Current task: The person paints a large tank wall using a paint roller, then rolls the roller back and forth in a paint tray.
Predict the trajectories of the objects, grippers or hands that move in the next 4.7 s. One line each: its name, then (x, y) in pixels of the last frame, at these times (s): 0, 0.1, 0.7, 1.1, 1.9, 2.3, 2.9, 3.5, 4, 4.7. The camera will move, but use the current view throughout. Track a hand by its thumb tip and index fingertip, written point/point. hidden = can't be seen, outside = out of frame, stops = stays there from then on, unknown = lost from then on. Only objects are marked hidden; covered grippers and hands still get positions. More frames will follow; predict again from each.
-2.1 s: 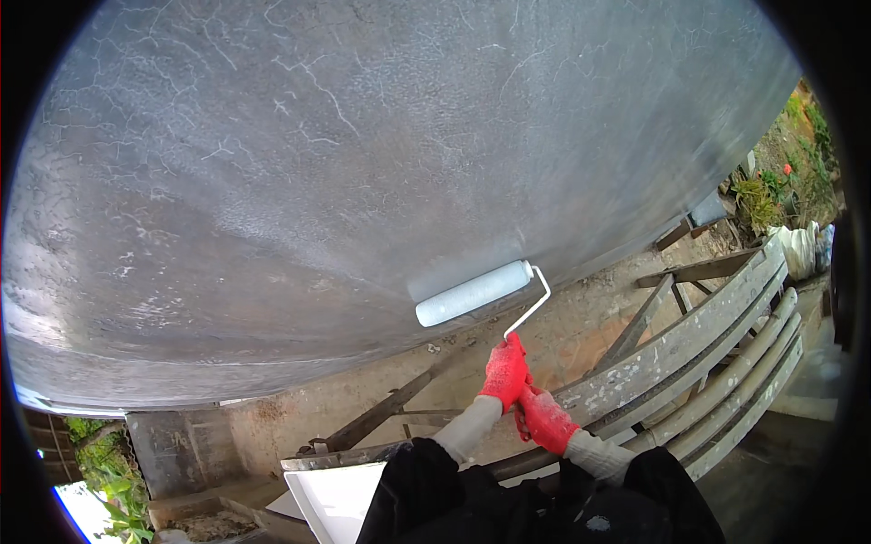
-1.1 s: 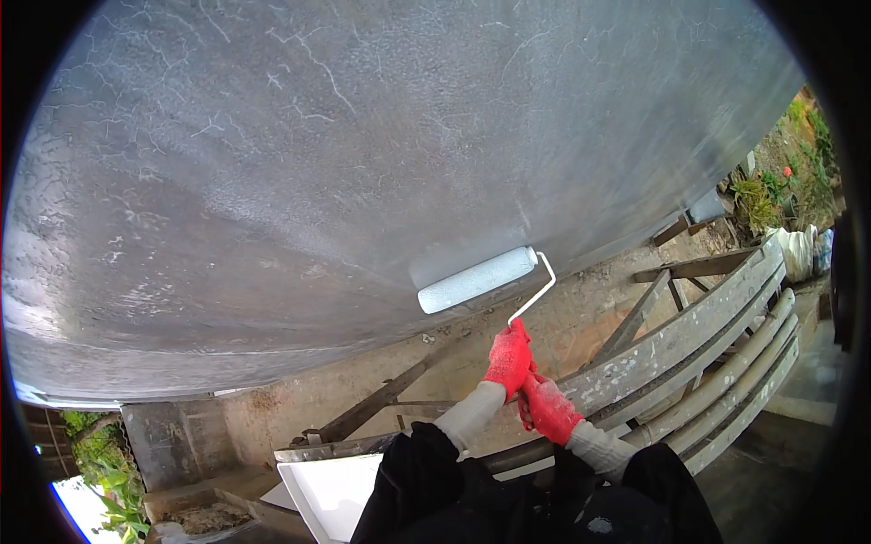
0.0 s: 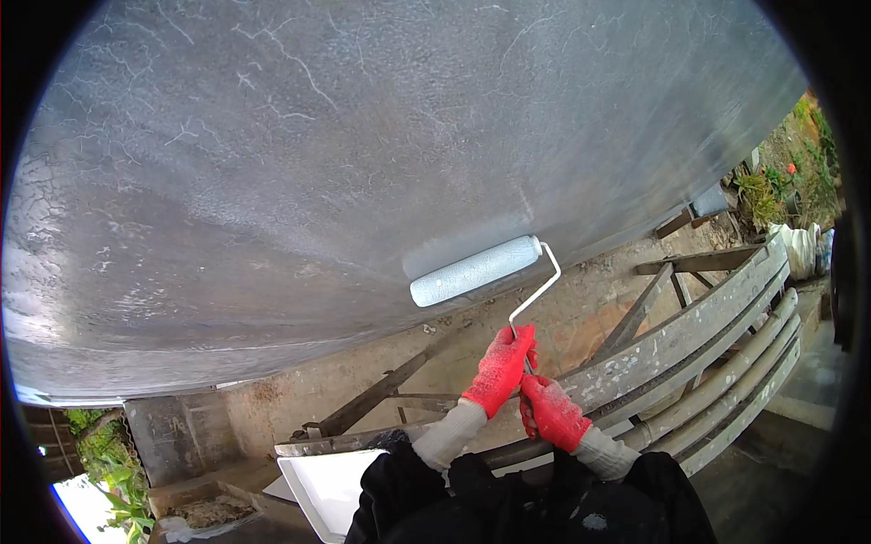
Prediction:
paint roller with pale blue sleeve: (475, 272) (471, 276) (475, 276) (470, 275) (461, 255) (456, 266) (458, 293) (463, 296) (473, 290) (483, 299)
left hand: (524, 327)/(527, 341) (519, 338)/(512, 338) (503, 378)/(492, 357) (503, 391)/(495, 367) (562, 339)/(577, 317) (564, 338)/(558, 320) (493, 385)/(477, 364) (479, 411)/(466, 390) (497, 421)/(483, 395) (483, 419)/(468, 395)
right hand: (524, 379)/(525, 399) (518, 373)/(521, 393) (518, 385)/(523, 388) (524, 392)/(524, 394) (578, 426)/(575, 420) (564, 395)/(573, 404) (525, 352)/(528, 357) (515, 333)/(518, 335) (538, 335)/(545, 338) (530, 323)/(532, 326)

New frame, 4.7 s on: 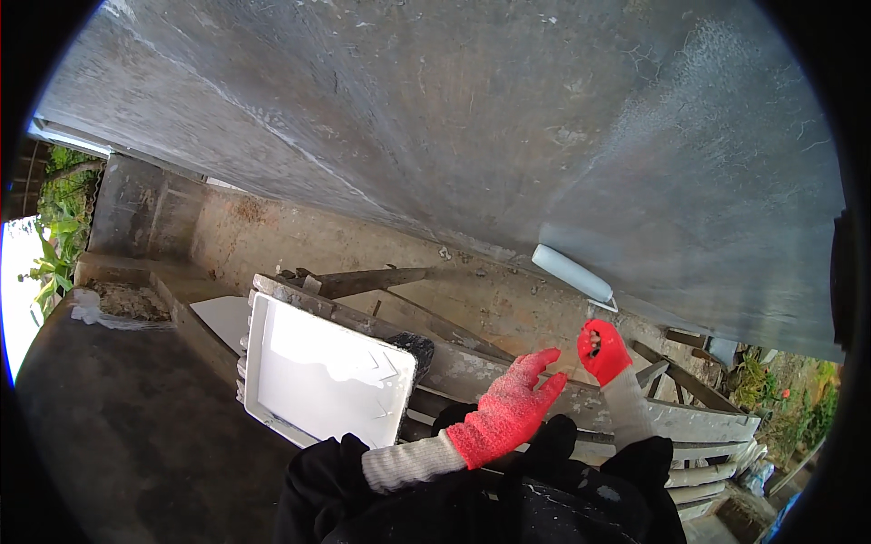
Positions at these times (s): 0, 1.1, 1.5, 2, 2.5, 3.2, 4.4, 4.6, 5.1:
paint roller with pale blue sleeve: (573, 275) (578, 264) (572, 266) (575, 266) (576, 261) (581, 267) (572, 265) (598, 264) (554, 281)
left hand: (561, 387)/(558, 356) (573, 398)/(573, 366) (563, 389)/(559, 361) (567, 391)/(564, 360) (573, 396)/(570, 369) (555, 394)/(553, 373) (501, 364)/(499, 344) (524, 361)/(516, 346) (540, 371)/(529, 362)
right hand: (596, 324)/(595, 328) (605, 333)/(607, 336) (594, 323)/(595, 327) (590, 326)/(591, 326) (599, 334)/(601, 338) (584, 333)/(582, 334) (563, 302)/(559, 303) (592, 347)/(589, 350) (544, 320)/(543, 321)

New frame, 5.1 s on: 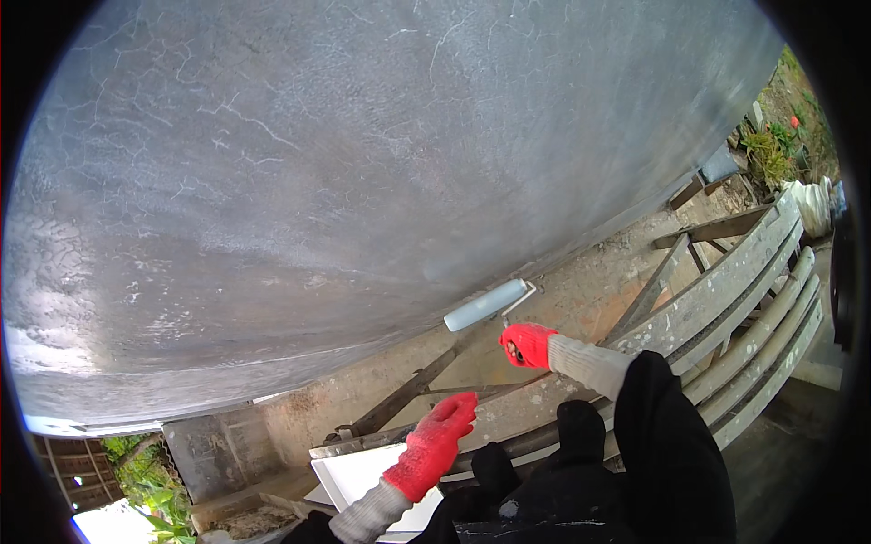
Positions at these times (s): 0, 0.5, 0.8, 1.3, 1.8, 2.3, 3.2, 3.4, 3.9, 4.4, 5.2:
paint roller with pale blue sleeve: (486, 306) (473, 295) (471, 295) (499, 301) (523, 280) (498, 269) (316, 149) (383, 205) (155, 2) hidden hidden
left hand: (468, 406)/(473, 399) (436, 407)/(448, 401) (439, 405)/(448, 400) (450, 404)/(459, 398) unknown
right hand: (505, 339)/(505, 340) (484, 329)/(488, 329) (483, 337)/(492, 335) (502, 346)/(510, 344) (514, 321)/(521, 321) (539, 360)/(540, 361) (462, 373)/(468, 370) (478, 382)/(484, 380) (408, 290)/(414, 255) (146, 149)/(217, 104) unknown

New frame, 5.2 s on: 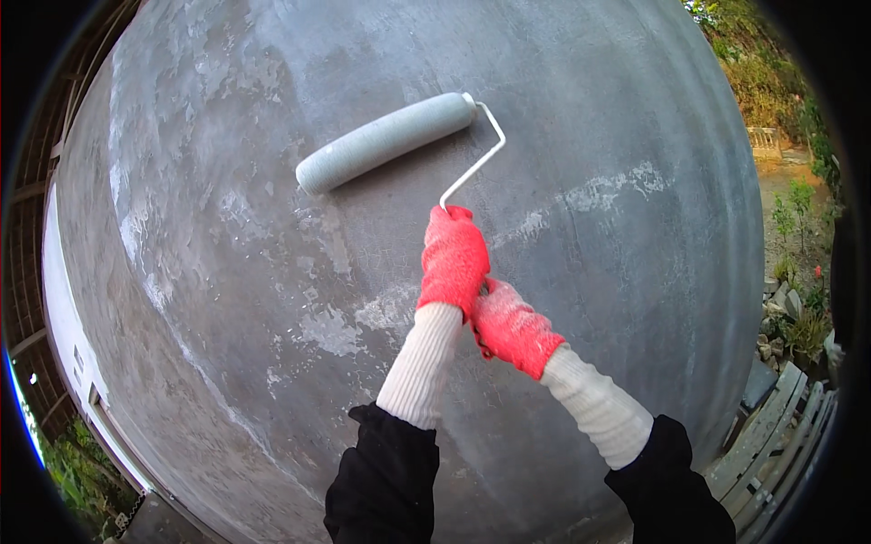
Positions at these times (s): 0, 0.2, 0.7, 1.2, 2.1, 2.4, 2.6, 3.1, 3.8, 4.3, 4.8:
paint roller with pale blue sleeve: (385, 141) (402, 185) (457, 279) (519, 379) (502, 391) (518, 436) (473, 354) (528, 451) (523, 439) (544, 476) (459, 233)
left hand: (464, 221)/(466, 227) (483, 262)/(485, 265) (522, 347)/(523, 350) (558, 432)/(558, 433) (557, 440)/(556, 444) (573, 486)/(567, 489) (555, 415)/(553, 417) (562, 521)/(554, 506) (557, 524)/(550, 511) (582, 536)/(579, 528) (527, 436)/(510, 405)
right hand: (466, 311)/(469, 312) (490, 348)/(489, 343) (519, 418)/(522, 415) (544, 484)/(542, 478) (543, 492)/(547, 482) (560, 521)/(565, 520) (544, 469)/(553, 468) (567, 527)/(572, 528) (562, 522)/(565, 524) (572, 540)/(575, 543) (535, 383)/(530, 370)

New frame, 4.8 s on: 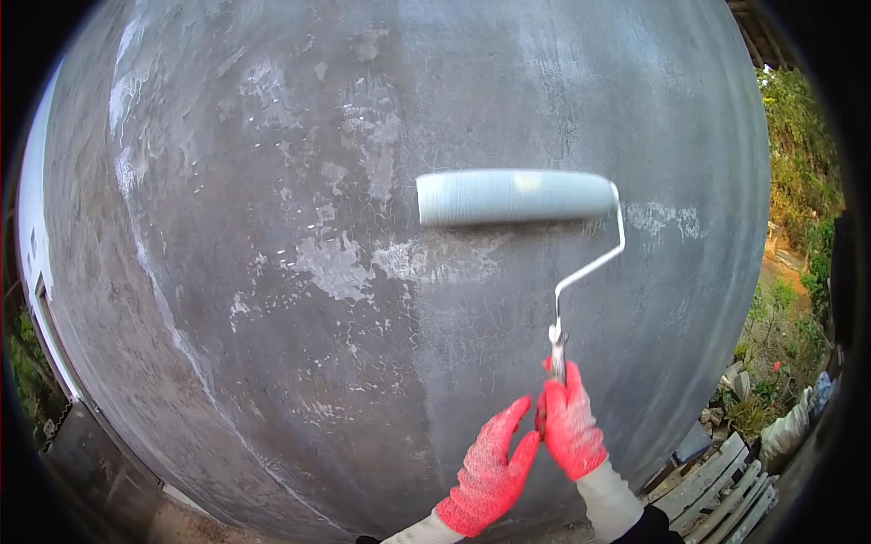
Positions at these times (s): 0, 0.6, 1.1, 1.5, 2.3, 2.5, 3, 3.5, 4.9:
paint roller with pale blue sleeve: (516, 197) (535, 297) outside (542, 186) (456, 113) (458, 71) (427, 85) (423, 70) (481, 29)
left hand: (533, 440)/(522, 402) (563, 485)/(558, 454) (555, 459)/(540, 432) (545, 457)/(529, 430) (543, 240)/(515, 221) (524, 151)/(532, 170) (483, 72)/(500, 101) (473, 10)/(479, 38) outside/(540, 16)
right hand: (552, 384)/(546, 368) (555, 426)/(560, 427) (566, 91)/(561, 110) (565, 354)/(565, 360) (523, 303)/(508, 308) (511, 243)/(495, 256) (461, 128)/(457, 149) (454, 127)/(440, 155) (524, 46)/(507, 66)

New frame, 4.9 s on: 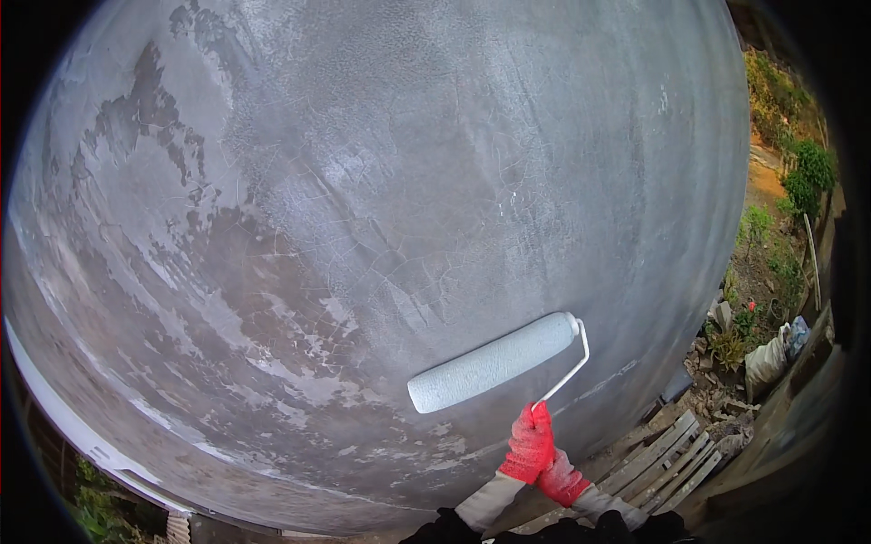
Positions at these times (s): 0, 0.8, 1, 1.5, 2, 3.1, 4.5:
paint roller with pale blue sleeve: (493, 363) (439, 217) (439, 242) (397, 157) (408, 147) hidden (467, 107)
left hand: (534, 399)/(535, 406) (533, 303)/(549, 338) (529, 316)/(545, 352) (509, 248)/(525, 291) (513, 229)/(531, 273) (383, 243)/(404, 208) (530, 471)/(526, 457)
right hand: (523, 426)/(513, 423) (551, 398)/(545, 416) (555, 414)/(549, 435) (547, 364)/(534, 392) (532, 370)/(525, 359) outside (523, 310)/(521, 320)

